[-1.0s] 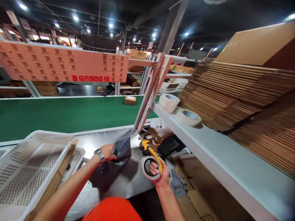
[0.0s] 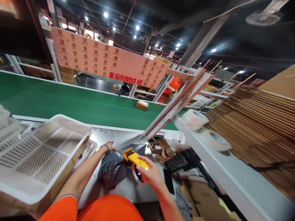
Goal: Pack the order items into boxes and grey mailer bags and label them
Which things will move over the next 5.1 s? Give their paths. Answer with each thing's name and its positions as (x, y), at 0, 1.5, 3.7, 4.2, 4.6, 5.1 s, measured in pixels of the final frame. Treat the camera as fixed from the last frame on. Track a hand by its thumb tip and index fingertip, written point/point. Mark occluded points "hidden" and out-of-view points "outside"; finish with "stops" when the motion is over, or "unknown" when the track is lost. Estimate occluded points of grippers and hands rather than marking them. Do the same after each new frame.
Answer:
grey mailer bag parcel: (115, 166) (123, 164) (125, 160) (136, 147) (134, 145) (131, 148)
yellow tape dispenser: (137, 163) (168, 185) (150, 185) (155, 164) (155, 175) (148, 192)
left hand: (119, 146)/(117, 145) (122, 178)/(128, 154) (112, 152)/(111, 148) (132, 138)/(130, 132) (146, 164)/(147, 159) (137, 171)/(140, 165)
right hand: (135, 166)/(137, 158) (170, 185)/(168, 176) (153, 196)/(149, 184) (155, 162)/(154, 163) (156, 177)/(152, 174) (149, 192)/(142, 188)

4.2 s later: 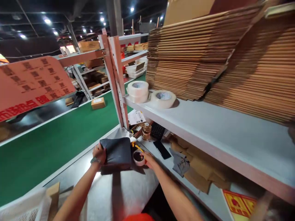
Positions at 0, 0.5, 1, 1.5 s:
grey mailer bag parcel: (116, 153) (112, 154) (109, 162) (106, 161)
yellow tape dispenser: (139, 155) (144, 165) (146, 190) (121, 192)
left hand: (106, 148)/(102, 143) (132, 161)/(132, 153) (126, 180)/(128, 168) (124, 147)/(119, 148)
right hand: (138, 153)/(138, 153) (147, 164)/(144, 164) (148, 187)/(143, 186) (122, 197)/(116, 193)

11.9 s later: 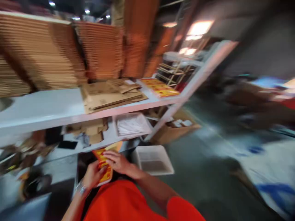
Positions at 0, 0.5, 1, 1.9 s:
yellow and red sticker sheet: (105, 162) (83, 183) (64, 220) outside
right hand: (105, 164)/(101, 160) (85, 177)/(79, 177) (52, 218)/outside outside

